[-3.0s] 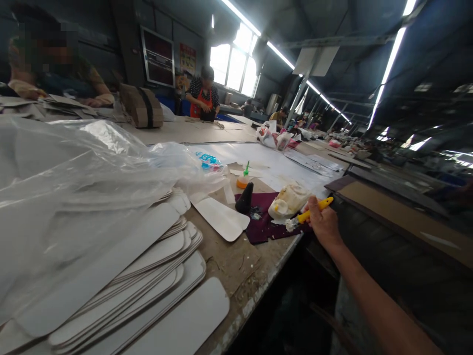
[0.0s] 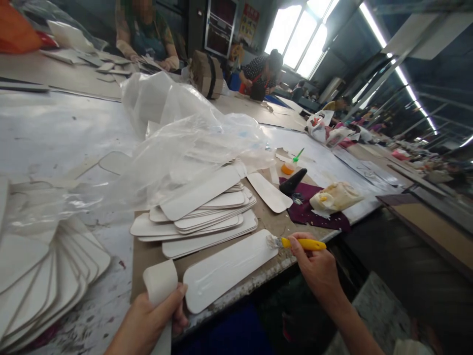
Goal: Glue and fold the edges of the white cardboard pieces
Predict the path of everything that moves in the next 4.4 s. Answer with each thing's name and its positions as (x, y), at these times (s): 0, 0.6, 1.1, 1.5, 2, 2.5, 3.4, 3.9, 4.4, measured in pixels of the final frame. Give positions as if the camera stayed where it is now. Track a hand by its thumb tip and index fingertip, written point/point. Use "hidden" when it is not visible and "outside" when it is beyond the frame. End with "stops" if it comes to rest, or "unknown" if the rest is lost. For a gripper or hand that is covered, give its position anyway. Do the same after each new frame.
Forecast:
yellow-handled glue brush: (297, 243) (238, 282) (298, 249) (293, 255) (284, 268) (224, 299) (221, 301) (251, 290) (275, 281)
bundle of white strips: (161, 291) (157, 305) (160, 295) (157, 311) (150, 308) (180, 322) hidden hidden hidden
left hand: (190, 283)/(180, 318) (190, 281)/(183, 319) (191, 282)/(184, 318) (188, 283)/(185, 316) (182, 287)/(181, 292) (212, 316)/(220, 348) unknown
right hand: (291, 238)/(290, 241) (239, 274)/(234, 277) (290, 244)/(288, 244) (283, 250)/(280, 248) (277, 261)/(273, 260) (197, 315)/(207, 317) (203, 306)/(216, 321) unknown

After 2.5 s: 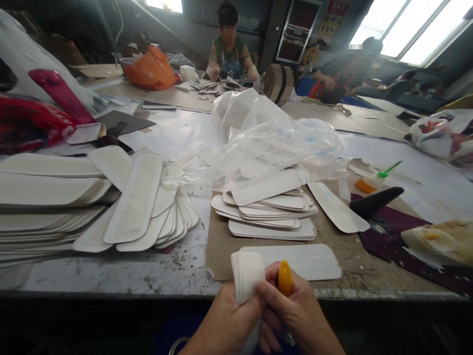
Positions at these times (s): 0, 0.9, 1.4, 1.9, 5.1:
yellow-handled glue brush: (285, 280) (278, 284) (308, 291) (337, 299) (353, 259)
bundle of white strips: (248, 278) hidden hidden hidden (236, 251)
thin white strip: hidden hidden hidden (332, 317) (287, 268)
right hand: (264, 279)/(267, 289) (264, 278)/(272, 298) unknown

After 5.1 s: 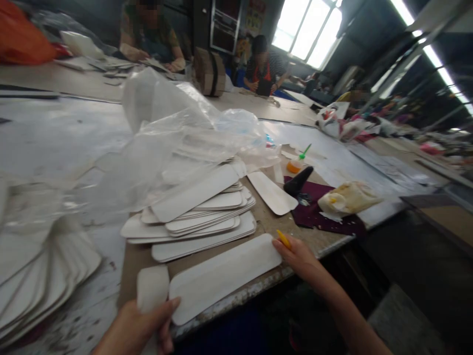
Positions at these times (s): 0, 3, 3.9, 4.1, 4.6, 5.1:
yellow-handled glue brush: (285, 241) (255, 207) (276, 232) (299, 266) (289, 272) (307, 246)
bundle of white strips: (153, 291) hidden (116, 285) (102, 293) (141, 322) (132, 301)
rounded white cardboard piece: (225, 277) outside stops
small stack of white cardboard pieces: (205, 242) (210, 238) (213, 271) (217, 282) (224, 283) (214, 276)
rounded white cardboard piece: hidden hidden (203, 252) (209, 264) (223, 287) (212, 269)
right hand: (276, 240)/(280, 252) (245, 209)/(255, 219) (255, 239)/(261, 235) (275, 260)/(274, 255) (281, 271)/(277, 256) (291, 233)/(284, 232)

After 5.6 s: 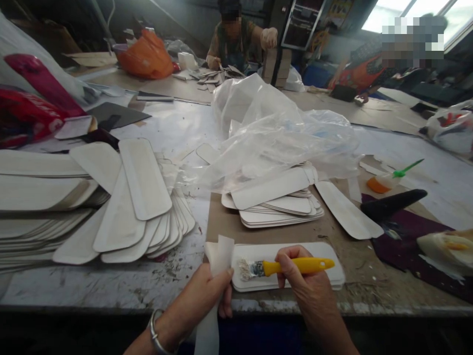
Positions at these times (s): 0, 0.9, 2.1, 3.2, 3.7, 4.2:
yellow-handled glue brush: (287, 266) (387, 281) (325, 288) (283, 294) (298, 297) (272, 265)
bundle of white strips: (217, 268) (218, 260) (218, 262) (239, 290) (254, 313) hidden
left hand: (239, 269)/(230, 305) (239, 272)/(230, 305) (240, 270)/(231, 307) (264, 302)/(262, 350) (273, 328)/(273, 343) unknown
right hand: (280, 251)/(280, 262) (369, 259)/(367, 269) (309, 269)/(307, 282) (259, 293)/(265, 303) (281, 275)/(278, 286) (262, 272)/(274, 280)

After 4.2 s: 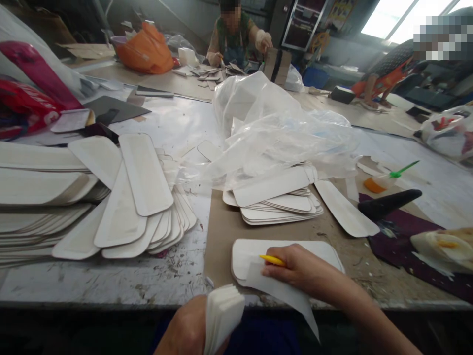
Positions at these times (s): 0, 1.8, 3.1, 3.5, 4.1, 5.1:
yellow-handled glue brush: (275, 261) (286, 262) (332, 254) (350, 268) (374, 280) (362, 290)
bundle of white strips: hidden (232, 304) hidden hidden (221, 293) (199, 259)
thin white strip: (285, 291) (270, 265) (274, 268) (276, 266) (291, 265) (278, 273)
rounded white cardboard piece: (288, 259) (284, 259) (278, 263) (278, 263) (293, 261) (282, 268)
right hand: (265, 268)/(277, 276) (288, 265)/(289, 267) (328, 260)/(334, 264) (346, 262)/(334, 261) (342, 257)/(343, 265) (336, 268)/(332, 278)

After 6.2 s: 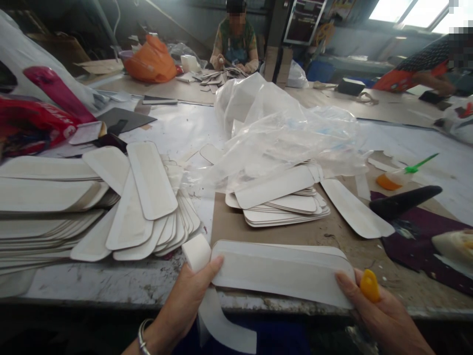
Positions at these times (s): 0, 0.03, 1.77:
bundle of white strips: (197, 258) (197, 258) (208, 264)
left hand: (224, 254)/(223, 240) (224, 253)/(222, 239) (231, 262)/(228, 265)
right hand: (337, 273)/(345, 297) (337, 273)/(344, 296) (338, 269)/(338, 280)

